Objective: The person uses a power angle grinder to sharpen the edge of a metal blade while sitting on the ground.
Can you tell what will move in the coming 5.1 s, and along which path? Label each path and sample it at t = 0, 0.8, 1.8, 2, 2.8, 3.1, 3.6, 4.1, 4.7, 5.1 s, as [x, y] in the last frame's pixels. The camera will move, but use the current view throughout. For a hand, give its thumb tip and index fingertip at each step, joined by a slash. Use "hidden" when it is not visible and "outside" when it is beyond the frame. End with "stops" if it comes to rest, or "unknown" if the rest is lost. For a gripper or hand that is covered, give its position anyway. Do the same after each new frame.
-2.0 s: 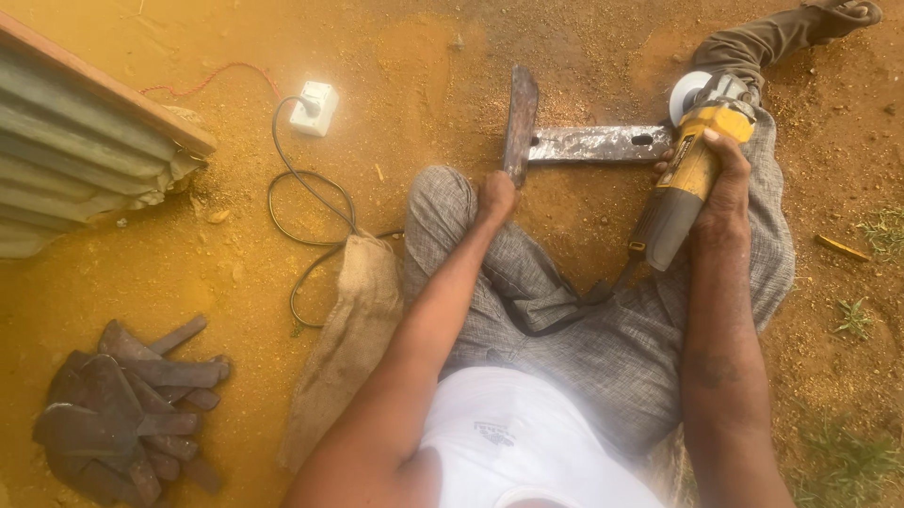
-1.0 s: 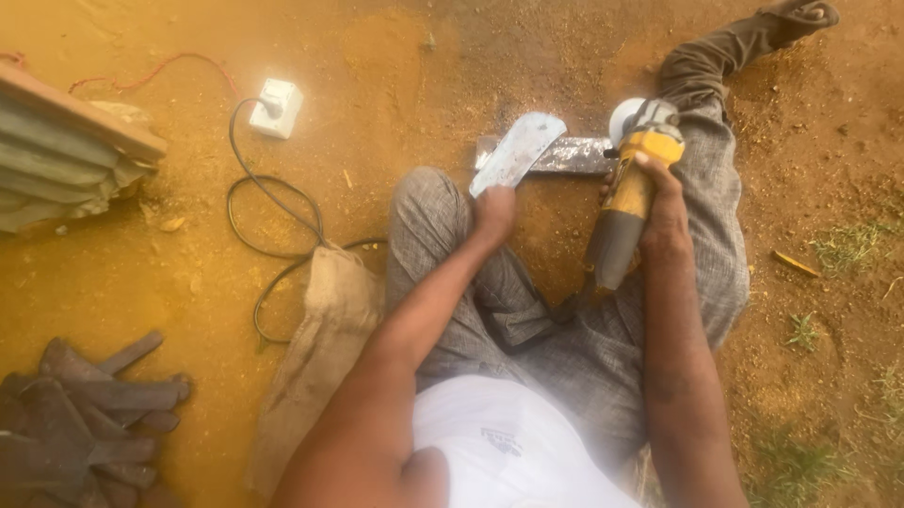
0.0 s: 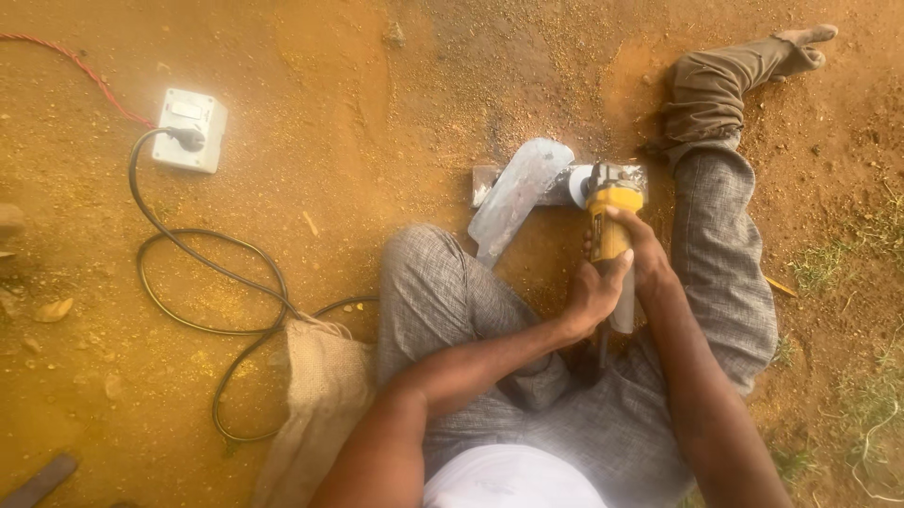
yellow and black angle grinder: [612, 237] [599, 227] [599, 235] [604, 241] [602, 222] [584, 212] [592, 210] [591, 204] stops
left hand: [632, 254]/[620, 263] [601, 231]/[603, 265] [602, 239]/[602, 272] [609, 242]/[607, 276] [591, 212]/[588, 215] [572, 204]/[579, 209] [572, 200]/[589, 211] [570, 196]/[589, 205] stops
right hand: [614, 206]/[596, 209] [585, 204]/[587, 206] [585, 211]/[592, 211] [588, 213]/[590, 210] [590, 200]/[591, 202] [567, 190]/[567, 187] [569, 188]/[573, 186] [566, 187]/[571, 183] [564, 188]/[570, 185] [558, 191]/[569, 188]

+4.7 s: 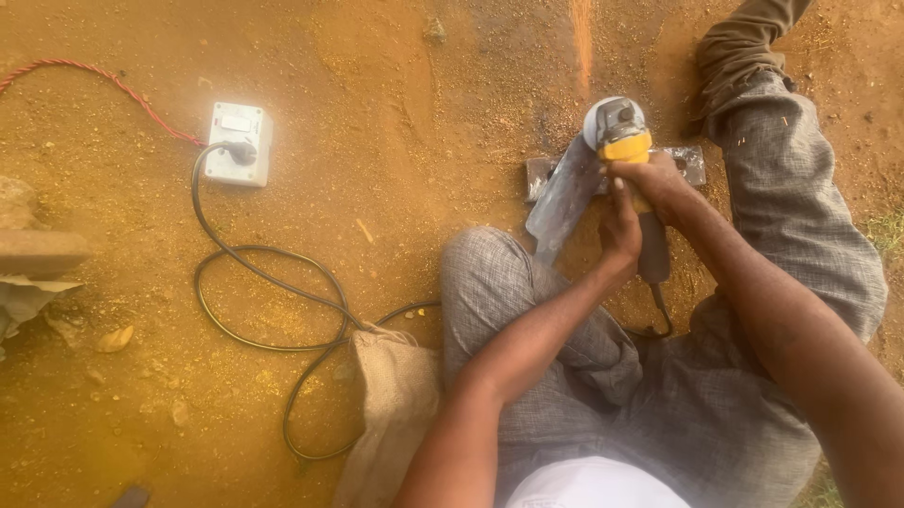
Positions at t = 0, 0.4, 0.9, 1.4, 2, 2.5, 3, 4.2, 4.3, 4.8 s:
yellow and black angle grinder: [636, 185] [636, 184] [628, 192] [630, 197] [615, 211] [607, 214] [611, 208] [612, 212] [610, 209] [632, 183]
left hand: [617, 182]/[633, 187] [615, 185]/[629, 187] [609, 193]/[640, 203] [605, 203]/[635, 200] [596, 217]/[624, 212] [594, 219]/[621, 215] [596, 218]/[623, 213] [600, 217]/[624, 209] [595, 218]/[617, 208] [618, 186]/[626, 181]
right hand: [613, 173]/[615, 170] [606, 177]/[614, 173] [599, 185]/[608, 181] [602, 195]/[615, 190] [585, 211]/[596, 202] [581, 217]/[593, 205] [580, 212]/[595, 200] [585, 212]/[596, 201] [585, 209]/[594, 197] [604, 177]/[608, 171]

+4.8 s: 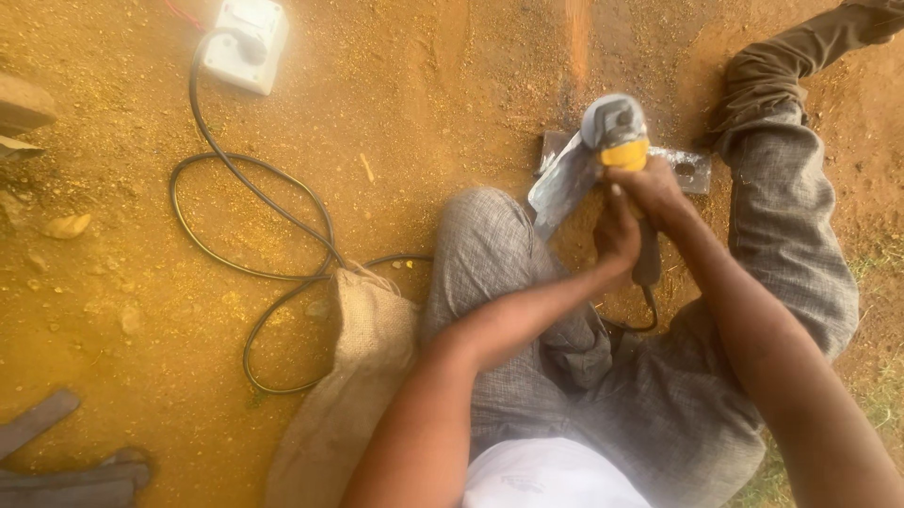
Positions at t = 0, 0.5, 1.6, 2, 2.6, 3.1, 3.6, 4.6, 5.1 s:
yellow and black angle grinder: [631, 190] [633, 189] [648, 186] [661, 181] [651, 179] [660, 183] [675, 188] [666, 167] [669, 168]
left hand: [618, 189]/[624, 189] [613, 197]/[628, 205] [634, 183]/[636, 186] [646, 177]/[642, 187] [639, 183]/[642, 192] [640, 176]/[645, 188] [664, 179]/[673, 169] [675, 176]/[666, 216] [674, 177]/[668, 215]
right hand: [607, 178]/[611, 174] [607, 187]/[611, 186] [628, 163]/[631, 164] [640, 154]/[642, 155] [638, 162]/[642, 163] [641, 161]/[642, 160] [657, 154]/[658, 152] [654, 139]/[653, 138] [656, 143]/[652, 144]

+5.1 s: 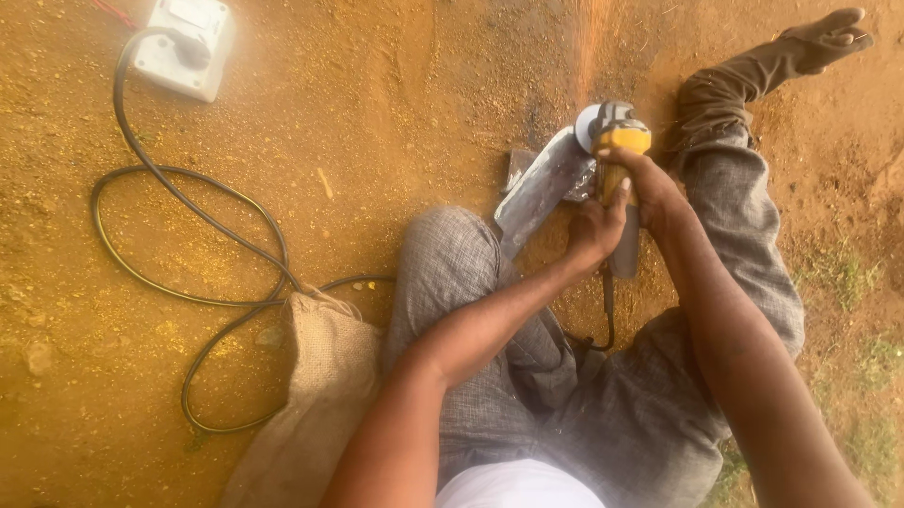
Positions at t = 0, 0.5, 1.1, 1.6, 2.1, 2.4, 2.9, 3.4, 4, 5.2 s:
yellow and black angle grinder: [620, 181] [627, 190] [623, 195] [673, 263] [675, 284] [687, 284] [674, 269] [661, 267] [610, 231] [614, 213]
curved steel cleaver blade: [544, 185] [544, 185] [544, 185] [544, 185] [528, 195] [508, 180] [538, 165] [534, 157] [528, 166] [537, 163]
left hand: [625, 190]/[619, 226] [631, 198]/[621, 234] [628, 206]/[616, 231] [593, 240]/[567, 237] [467, 240]/[462, 232] [455, 230]/[445, 214] [454, 187]/[457, 189] [465, 171]/[443, 177] [434, 179]/[430, 166] [434, 170]/[436, 178]
right hand: [609, 157]/[604, 157] [617, 166]/[612, 165] [620, 170]/[618, 174] [687, 233]/[670, 218] [699, 260]/[676, 245] [710, 262]/[689, 241] [696, 243]/[680, 224] [688, 240]/[658, 223] [604, 214]/[604, 201] [604, 198]/[604, 190]

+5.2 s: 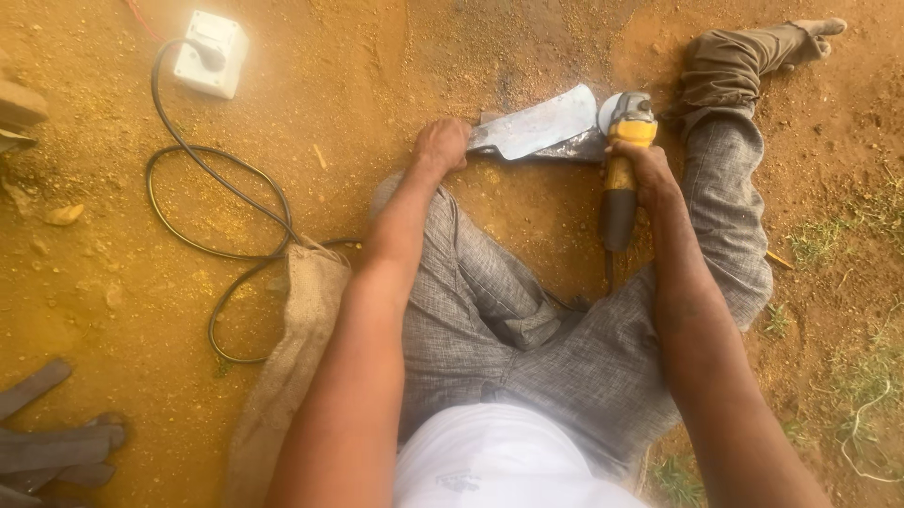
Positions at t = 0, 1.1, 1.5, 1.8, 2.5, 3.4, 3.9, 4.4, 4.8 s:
yellow and black angle grinder: [624, 167] [611, 172] [602, 173] [602, 177] [605, 169] [583, 179] [585, 175] [574, 184] [573, 182]
right hand: [610, 153]/[613, 147] [595, 163]/[596, 153] [589, 160]/[594, 145] [586, 165]/[590, 150] [585, 162]/[589, 153] [571, 172]/[573, 159] [567, 171]/[573, 159] [561, 177]/[562, 165] [557, 173]/[560, 160]

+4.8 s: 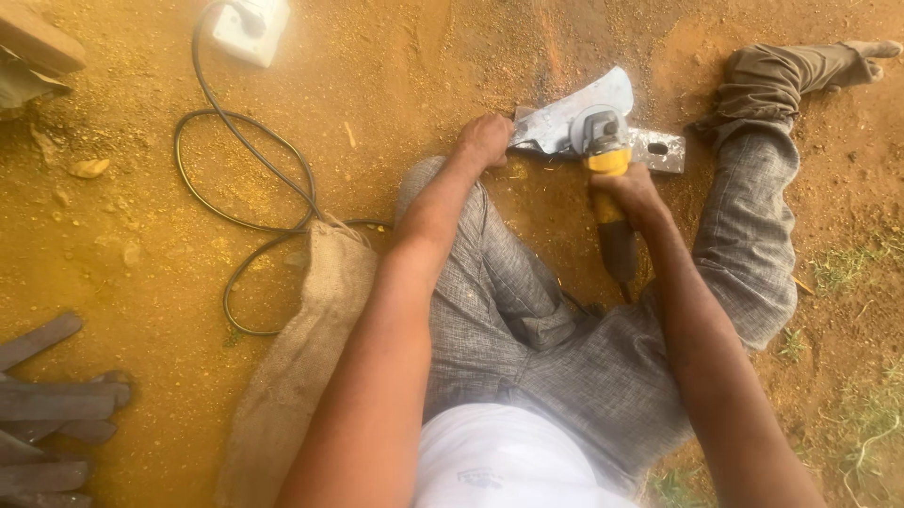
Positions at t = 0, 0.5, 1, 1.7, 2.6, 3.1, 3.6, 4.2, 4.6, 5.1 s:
yellow and black angle grinder: [609, 195] [609, 190] [596, 194] [587, 198] [619, 187] [592, 200] [587, 204] [617, 195] stops
left hand: [499, 157]/[495, 147] [497, 157]/[497, 147] [497, 152]/[496, 144] [495, 160]/[492, 151] [493, 161]/[489, 152] [494, 160]/[489, 156] [490, 164]/[488, 153] [477, 161]/[480, 160] [483, 165]/[484, 155] [478, 161]/[480, 161]
right hand: [593, 184]/[597, 172] [590, 184]/[594, 172] [582, 187]/[586, 176] [574, 192]/[574, 181] [599, 177]/[604, 163] [576, 190]/[578, 178] [572, 196]/[574, 184] [596, 183]/[600, 172] [599, 182]/[601, 171] [606, 176]/[610, 164]

